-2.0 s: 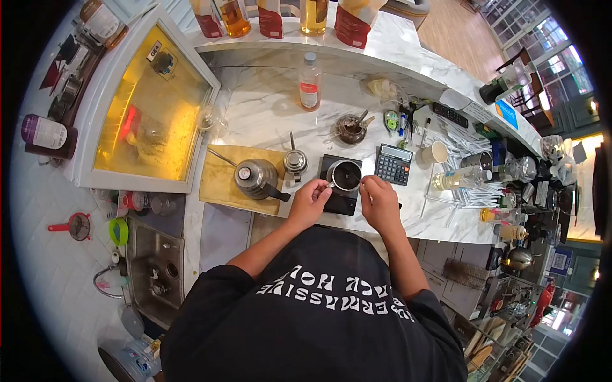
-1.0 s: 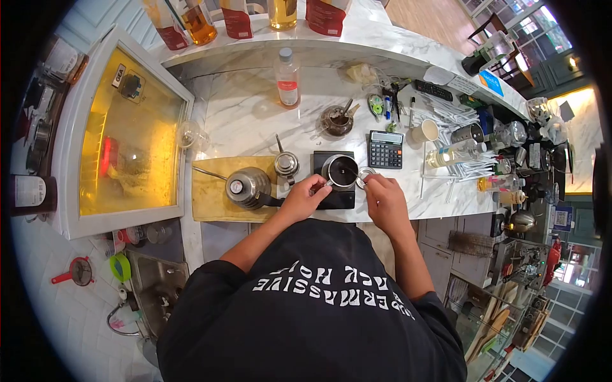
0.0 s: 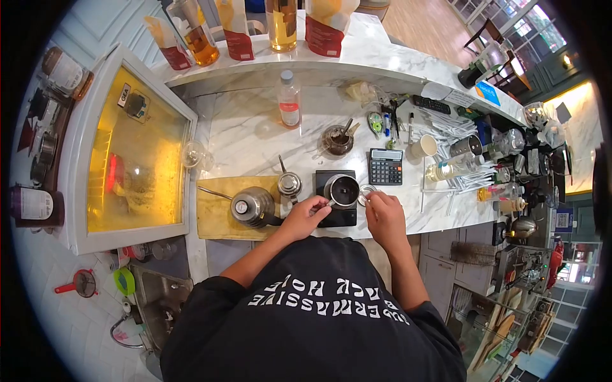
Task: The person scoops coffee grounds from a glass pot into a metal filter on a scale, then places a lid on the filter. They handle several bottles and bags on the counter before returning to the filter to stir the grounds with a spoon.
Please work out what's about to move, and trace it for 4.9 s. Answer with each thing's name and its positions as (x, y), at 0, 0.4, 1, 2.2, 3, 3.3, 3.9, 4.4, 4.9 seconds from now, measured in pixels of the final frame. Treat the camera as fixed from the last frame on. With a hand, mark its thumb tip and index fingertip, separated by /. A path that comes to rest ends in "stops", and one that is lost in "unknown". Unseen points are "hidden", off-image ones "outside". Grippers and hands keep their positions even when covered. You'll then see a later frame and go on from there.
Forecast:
right hand: (368, 202)/(369, 202) (368, 203)/(370, 203) (364, 201)/(367, 203) (368, 197)/(369, 196) (365, 195)/(370, 198) (362, 194)/(367, 197) (365, 199)/(370, 202) (368, 191)/(373, 195) (376, 191)/(383, 193)

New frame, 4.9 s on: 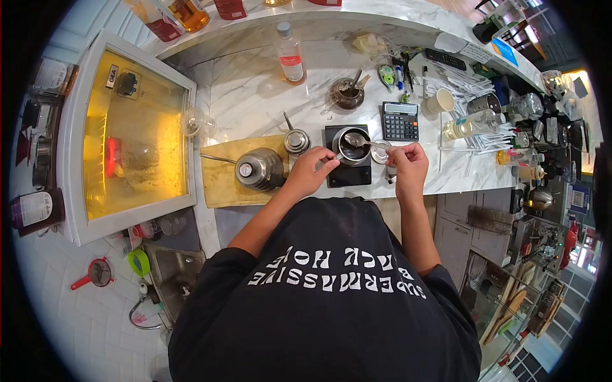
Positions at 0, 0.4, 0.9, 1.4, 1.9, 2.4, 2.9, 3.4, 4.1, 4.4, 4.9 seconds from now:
metal spoon: (368, 142) (377, 146) (373, 145) (371, 147) (373, 149) (370, 150) (369, 141) (367, 154) (368, 155) (366, 149) (377, 148)
right hand: (392, 146)/(399, 149) (393, 158)/(398, 159) (381, 151)/(386, 151) (376, 152)/(380, 152) (379, 158)/(382, 158) (376, 159)/(379, 158) (389, 143)/(392, 144) (383, 153)/(387, 155) (383, 157)/(386, 159) (388, 155)/(394, 158) (391, 156)/(396, 158)

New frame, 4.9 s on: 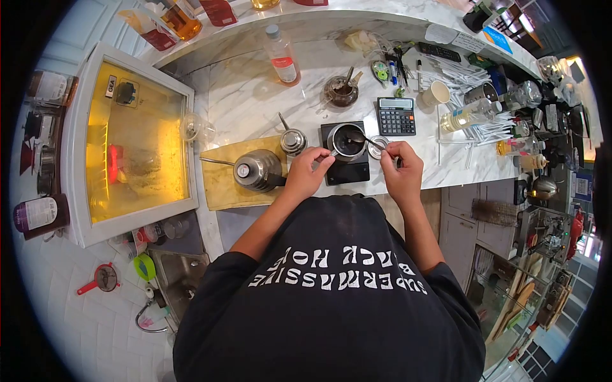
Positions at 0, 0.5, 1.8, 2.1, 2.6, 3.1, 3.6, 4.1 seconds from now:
right hand: (385, 149)/(390, 151) (374, 146)/(379, 146) (373, 152)/(378, 151) (369, 149)/(374, 149) (373, 149)/(378, 150) (368, 156)/(374, 155) (371, 147)/(376, 147) (375, 151)/(380, 149)

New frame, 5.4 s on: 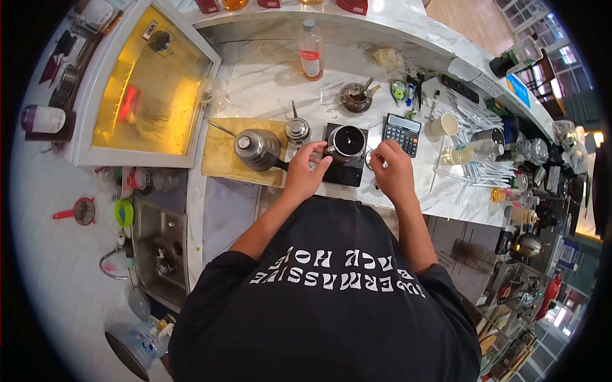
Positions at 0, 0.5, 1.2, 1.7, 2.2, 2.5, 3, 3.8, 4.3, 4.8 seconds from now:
metal spoon: (368, 150) (395, 147) (407, 182) (409, 178) hidden hidden hidden hidden hidden hidden
round metal filter lid: (370, 159) (370, 159) (370, 159) (370, 159) (370, 159) (374, 159) (369, 161) (372, 153) (379, 139) (356, 143)
left hand: (330, 157)/(324, 143) (337, 176)/(316, 156) (375, 196)/(367, 181) (374, 195)/(368, 185) (350, 184)/(343, 175) (333, 170)/(327, 162) (322, 154)/(321, 149) (325, 154)/(324, 149) (320, 148)/(319, 143) (325, 154)/(325, 146)
right hand: (374, 154)/(379, 155) (416, 160)/(419, 159) (410, 186)/(412, 183) (414, 178)/(419, 168) (406, 177)/(409, 164) (380, 163)/(384, 151) (378, 155)/(377, 151) (376, 159)/(380, 132) (374, 145)/(393, 121) (347, 151)/(366, 126)

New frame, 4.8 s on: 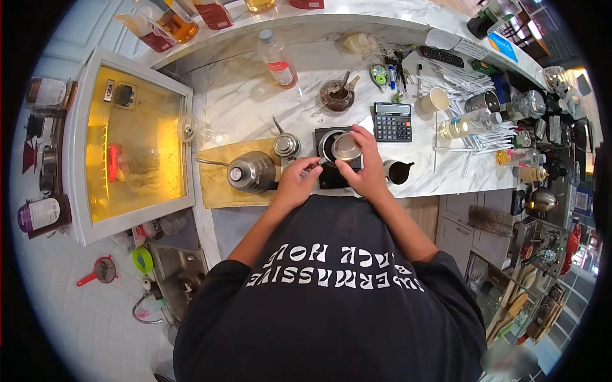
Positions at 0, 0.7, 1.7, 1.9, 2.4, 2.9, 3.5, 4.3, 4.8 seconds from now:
small dark metal pitcher: (398, 172) (398, 172) (398, 172) (398, 172) (394, 168) (391, 96) (370, 84) (372, 85) (367, 82)
glass pot of coffee grounds: (337, 95) (337, 95) (337, 95) (337, 95) (337, 95) (337, 95) (337, 95) (332, 96) (324, 89)
left hand: (318, 166)/(317, 157) (311, 169)/(315, 161) (295, 172)/(298, 164) (302, 171)/(304, 162) (312, 170)/(311, 163) (307, 171)/(305, 164) (290, 143)/(289, 138) (330, 106)/(321, 114) (323, 98)/(315, 108)
right hand: (339, 161)/(352, 131) (332, 161)/(344, 134) (335, 164)/(354, 135) (374, 165)/(401, 147) (386, 168)/(408, 141) (382, 98)/(398, 68) (364, 90)/(373, 59) (381, 98)/(394, 78) (363, 87)/(373, 67)

